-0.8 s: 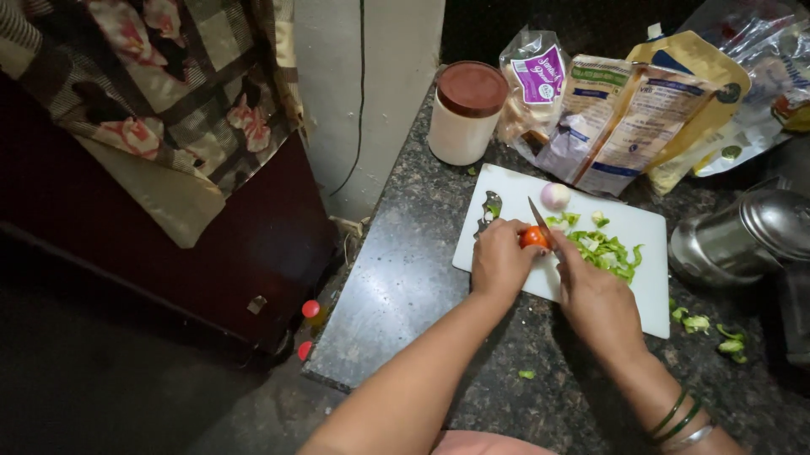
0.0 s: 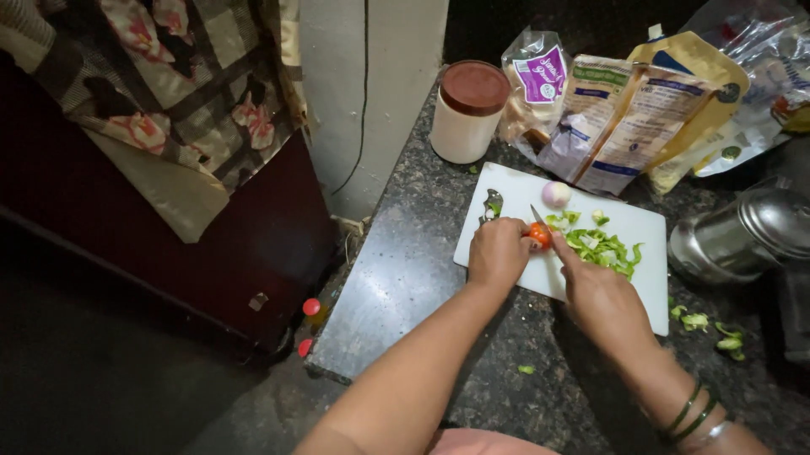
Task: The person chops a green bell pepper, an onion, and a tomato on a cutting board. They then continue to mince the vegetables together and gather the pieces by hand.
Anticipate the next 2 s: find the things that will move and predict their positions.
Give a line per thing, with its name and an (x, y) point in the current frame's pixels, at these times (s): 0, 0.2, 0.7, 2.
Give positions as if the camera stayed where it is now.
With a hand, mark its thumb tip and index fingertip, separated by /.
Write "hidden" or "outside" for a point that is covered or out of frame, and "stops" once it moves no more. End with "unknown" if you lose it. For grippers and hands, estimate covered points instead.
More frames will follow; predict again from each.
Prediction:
small kitchen knife: (548, 235) (545, 233) (552, 248) (569, 270)
red tomato: (538, 235) (535, 234) (545, 233) (554, 240)
left hand: (533, 240)/(526, 234) (535, 239)/(528, 235) (537, 240)/(528, 233) (546, 223)/(528, 226)
right hand: (579, 283)/(561, 231) (578, 277)/(556, 224) (578, 286)/(560, 240) (577, 291)/(576, 268)

